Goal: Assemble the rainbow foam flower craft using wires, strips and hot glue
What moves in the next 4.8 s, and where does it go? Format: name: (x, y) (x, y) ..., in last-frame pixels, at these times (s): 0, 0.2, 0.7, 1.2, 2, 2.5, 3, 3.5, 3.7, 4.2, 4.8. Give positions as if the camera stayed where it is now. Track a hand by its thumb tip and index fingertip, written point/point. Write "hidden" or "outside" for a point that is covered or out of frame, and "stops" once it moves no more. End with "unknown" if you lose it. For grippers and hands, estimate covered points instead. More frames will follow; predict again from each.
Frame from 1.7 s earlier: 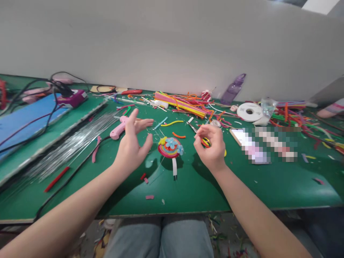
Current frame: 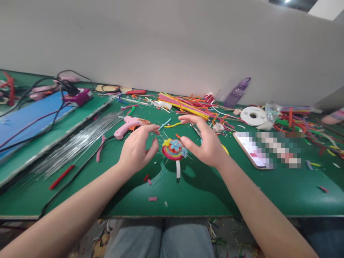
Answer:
short white strip: (178, 169) (178, 169) (178, 169) (178, 169) (181, 166) (181, 166) (181, 165) (182, 165) (181, 164) stops
left hand: (155, 140)/(161, 129) (153, 141)/(159, 130) (152, 141)/(157, 134) (148, 137)/(152, 130) (172, 151)/(173, 134) (175, 153)/(176, 135) stops
right hand: (185, 139)/(182, 120) (188, 138)/(185, 127) (172, 163)/(169, 136) (174, 160)/(172, 133) (180, 167)/(183, 164) (179, 167)/(183, 166) (180, 166)/(182, 166) (182, 165)/(182, 166) stops

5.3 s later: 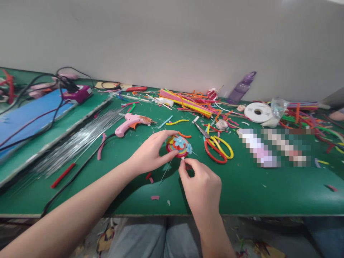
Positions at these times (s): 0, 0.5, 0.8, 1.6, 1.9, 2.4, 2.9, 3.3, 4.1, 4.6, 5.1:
right hand: (186, 162)/(184, 163) (186, 161)/(184, 164) (186, 161)/(184, 163) (189, 165)/(187, 160) (185, 168)/(181, 156) (193, 166)/(190, 155) (203, 162)/(200, 156) (183, 167)/(193, 166) (182, 164)/(184, 160) stops

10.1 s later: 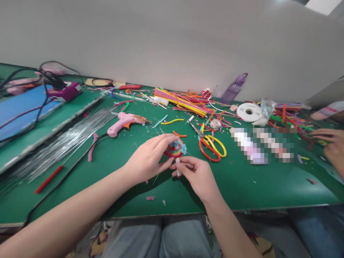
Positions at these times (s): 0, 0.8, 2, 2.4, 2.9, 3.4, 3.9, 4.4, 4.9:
short white strip: (178, 167) (178, 160) (177, 159) (177, 161) (176, 163) (178, 165) (178, 165) (180, 163) (182, 163)
right hand: (175, 162)/(173, 162) (180, 160)/(179, 161) (181, 160)/(178, 165) (180, 160)/(179, 167) (176, 167)/(181, 168) (178, 167)/(179, 171) (178, 168)/(180, 169) (183, 168)/(181, 174) (187, 169)/(185, 174)

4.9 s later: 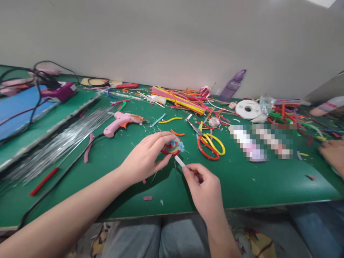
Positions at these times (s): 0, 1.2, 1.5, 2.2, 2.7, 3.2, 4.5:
left hand: (170, 155)/(177, 140) (169, 154)/(178, 140) (170, 154)/(180, 140) (167, 154)/(169, 139) (167, 152)/(172, 140) (167, 152)/(174, 138) (171, 155)/(182, 144)
right hand: (185, 168)/(183, 173) (175, 164)/(178, 165) (177, 163)/(177, 165) (182, 162)/(180, 167) (183, 160)/(182, 167) (180, 161)/(179, 163) (179, 159)/(177, 161)

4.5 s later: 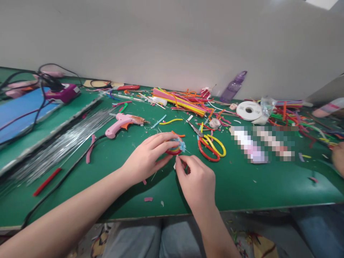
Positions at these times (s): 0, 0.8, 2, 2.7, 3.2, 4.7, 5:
rainbow foam flower craft with wire spokes: (173, 145) (171, 144) (172, 142) (172, 142) (171, 143) (150, 110) (160, 126)
short white strip: (176, 164) (185, 161) (206, 160) stops
left hand: (172, 156)/(183, 145) (169, 152)/(179, 143) (161, 144)/(167, 137) (156, 142)/(166, 133) (160, 138)/(171, 132) (151, 114)/(150, 99) (161, 131)/(167, 129)
right hand: (180, 160)/(178, 162) (188, 158)/(186, 162) (213, 153)/(212, 153) (186, 141)/(182, 135) (184, 146)/(179, 136) (213, 118)/(206, 121) (211, 119)/(205, 121)

